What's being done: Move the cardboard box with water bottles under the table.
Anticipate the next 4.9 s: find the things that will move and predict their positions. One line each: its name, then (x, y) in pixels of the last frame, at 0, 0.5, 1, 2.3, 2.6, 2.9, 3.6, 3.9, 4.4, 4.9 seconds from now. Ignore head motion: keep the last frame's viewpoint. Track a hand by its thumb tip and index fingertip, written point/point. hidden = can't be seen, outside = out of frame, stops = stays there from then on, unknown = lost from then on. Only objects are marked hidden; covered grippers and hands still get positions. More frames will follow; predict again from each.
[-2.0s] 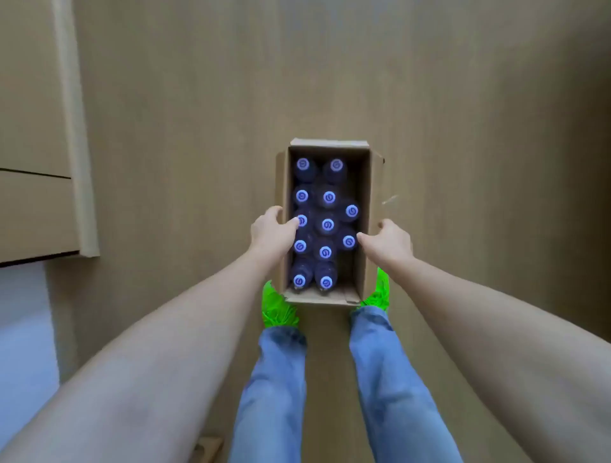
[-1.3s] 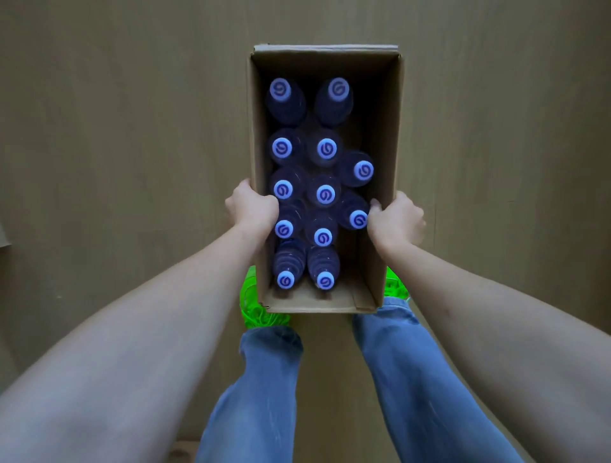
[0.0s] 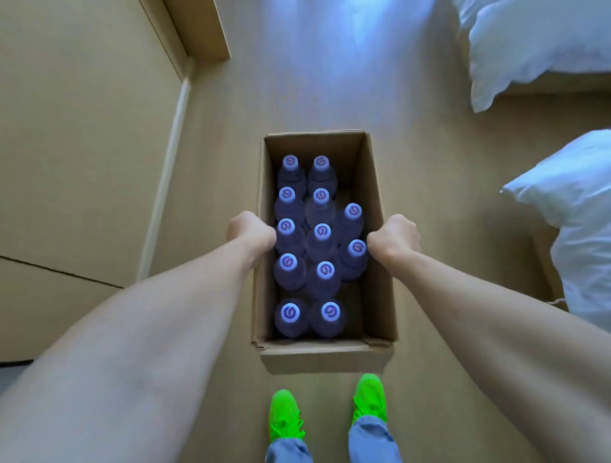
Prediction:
open cardboard box: (325, 248) (264, 58) outside outside outside outside outside outside outside outside
left hand: (262, 236)/(260, 234) outside unknown
right hand: (382, 241)/(383, 237) outside unknown

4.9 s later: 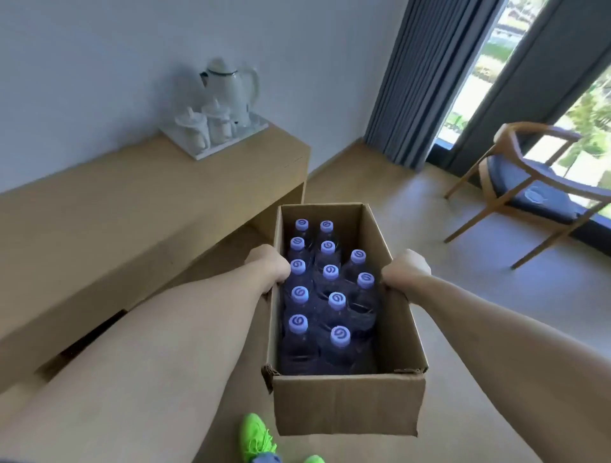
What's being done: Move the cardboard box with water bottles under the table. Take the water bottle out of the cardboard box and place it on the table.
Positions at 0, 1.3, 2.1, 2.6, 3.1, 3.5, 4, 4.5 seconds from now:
open cardboard box: (342, 320) (254, 353) (251, 359) stops
water bottle with purple cap: (298, 346) (298, 346) (298, 346) (298, 346) (253, 375) (252, 378) (254, 375) (248, 360)
water bottle with purple cap: (338, 352) (338, 352) (338, 352) (338, 352) (266, 373) (268, 377) (270, 374) (262, 355)
left hand: (279, 279)/(277, 273) (226, 378)/(225, 381) (233, 387)/(231, 389) (243, 395)/(226, 392) (275, 403)/(270, 398) (273, 405)/(268, 401) (270, 404)/(268, 398) (265, 389)/(263, 381)
right hand: (392, 277)/(391, 277) (273, 333)/(275, 333) (274, 345)/(278, 346) (278, 353)/(281, 346) (282, 393)/(283, 382) (284, 400)/(283, 385) (287, 390)/(285, 382) (282, 371)/(279, 364)

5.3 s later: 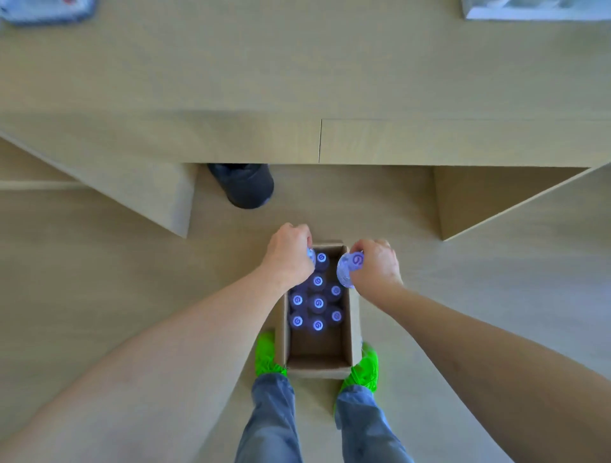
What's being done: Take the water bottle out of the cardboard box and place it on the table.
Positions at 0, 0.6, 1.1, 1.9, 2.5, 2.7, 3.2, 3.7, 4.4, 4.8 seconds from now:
water bottle with purple cap: (305, 263) (308, 154) outside outside outside outside outside outside outside outside
water bottle with purple cap: (349, 268) (378, 160) outside outside outside outside outside outside stops
left hand: (300, 255)/(308, 245) (312, 116)/(306, 99) outside outside outside outside outside outside outside outside
right hand: (356, 266)/(352, 253) (382, 122)/(403, 112) outside outside outside outside outside outside outside outside

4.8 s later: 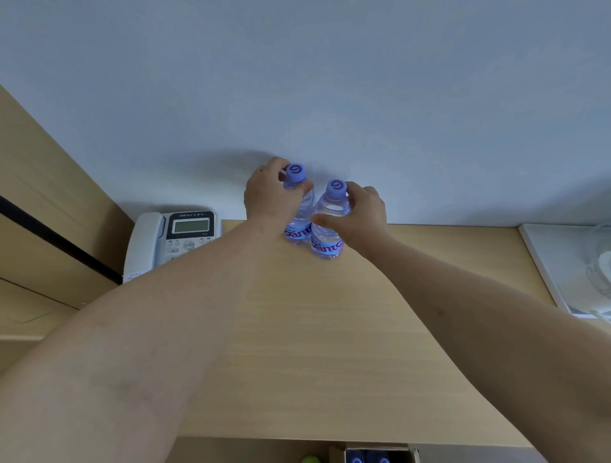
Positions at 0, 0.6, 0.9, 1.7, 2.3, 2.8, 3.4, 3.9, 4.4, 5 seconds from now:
water bottle with purple cap: (329, 221) (334, 211) stops
left hand: (308, 183)/(293, 171) (303, 189)/(295, 174) (304, 190)/(293, 175) (308, 189)/(296, 177) (308, 187)/(298, 180) (306, 193)/(283, 171) (354, 268)/(332, 243) outside/(433, 458) outside outside
right hand: (313, 215)/(331, 196) (334, 205)/(336, 191) (334, 201)/(335, 183) (334, 199)/(340, 186) (333, 202)/(341, 180) (340, 207)/(353, 178) (392, 294)/(404, 243) outside/(534, 432) outside outside

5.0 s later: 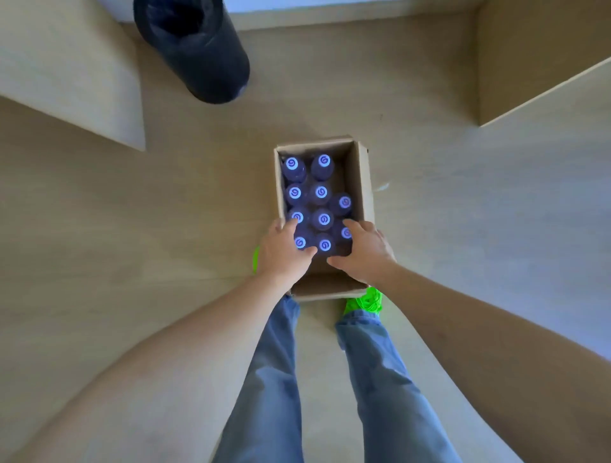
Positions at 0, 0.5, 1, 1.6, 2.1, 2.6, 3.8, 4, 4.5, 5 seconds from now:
water bottle with purple cap: (301, 240) (301, 240) (301, 240) (299, 239) (304, 237) (300, 210) hidden hidden hidden hidden
water bottle with purple cap: (325, 242) (325, 242) (325, 242) (325, 244) (333, 246) (337, 214) hidden hidden hidden hidden
left hand: (315, 247)/(295, 219) (321, 259)/(304, 252) (316, 248)/(299, 246) (310, 224)/(304, 236) (316, 237)/(302, 233) (313, 205)/(296, 209) unknown
right hand: (327, 258)/(345, 221) (329, 266)/(350, 245) (319, 261)/(334, 247) (318, 249)/(336, 239) (323, 252)/(342, 241) (323, 221)/(348, 204) unknown

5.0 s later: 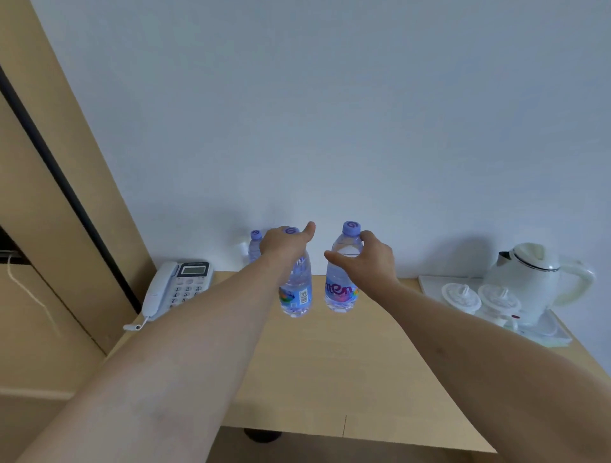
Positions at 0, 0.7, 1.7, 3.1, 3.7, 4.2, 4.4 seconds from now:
water bottle with purple cap: (295, 278) (301, 277) (308, 265) (307, 255) stops
water bottle with purple cap: (344, 271) (334, 277) (329, 274) (329, 260) stops
left hand: (311, 216)/(299, 242) (314, 245)/(299, 252) (316, 248)/(312, 244) (313, 246)/(302, 239) (314, 247)/(299, 241) (308, 247)/(300, 243) (309, 249)/(300, 242)
right hand: (328, 249)/(349, 241) (321, 266)/(337, 258) (318, 273)/(330, 262) (325, 257)/(334, 249) (324, 253)/(338, 248) (328, 254)/(335, 243) (328, 255)/(334, 243)

